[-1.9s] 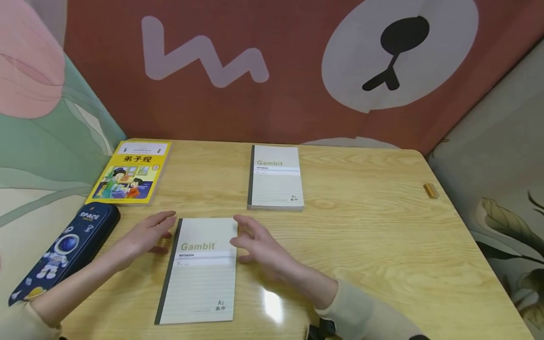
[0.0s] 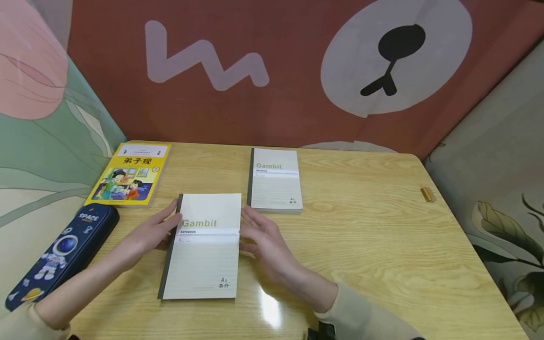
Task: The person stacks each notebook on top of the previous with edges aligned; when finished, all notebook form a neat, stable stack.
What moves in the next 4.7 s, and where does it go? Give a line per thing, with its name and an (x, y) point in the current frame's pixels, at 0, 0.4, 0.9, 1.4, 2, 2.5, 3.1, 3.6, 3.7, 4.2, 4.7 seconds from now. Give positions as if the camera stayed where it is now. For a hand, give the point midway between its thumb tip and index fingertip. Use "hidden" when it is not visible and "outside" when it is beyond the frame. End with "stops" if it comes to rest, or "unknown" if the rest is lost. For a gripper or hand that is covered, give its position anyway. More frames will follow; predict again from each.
white Gambit notebook: (202, 244) (223, 212) (254, 180) (274, 167) (275, 169) (274, 173) stops
left hand: (180, 207) (197, 187) (224, 165) (244, 155) (248, 158) (251, 162) (251, 163) unknown
right hand: (244, 218) (262, 199) (291, 171) (309, 160) (308, 163) (305, 166) (302, 168) stops

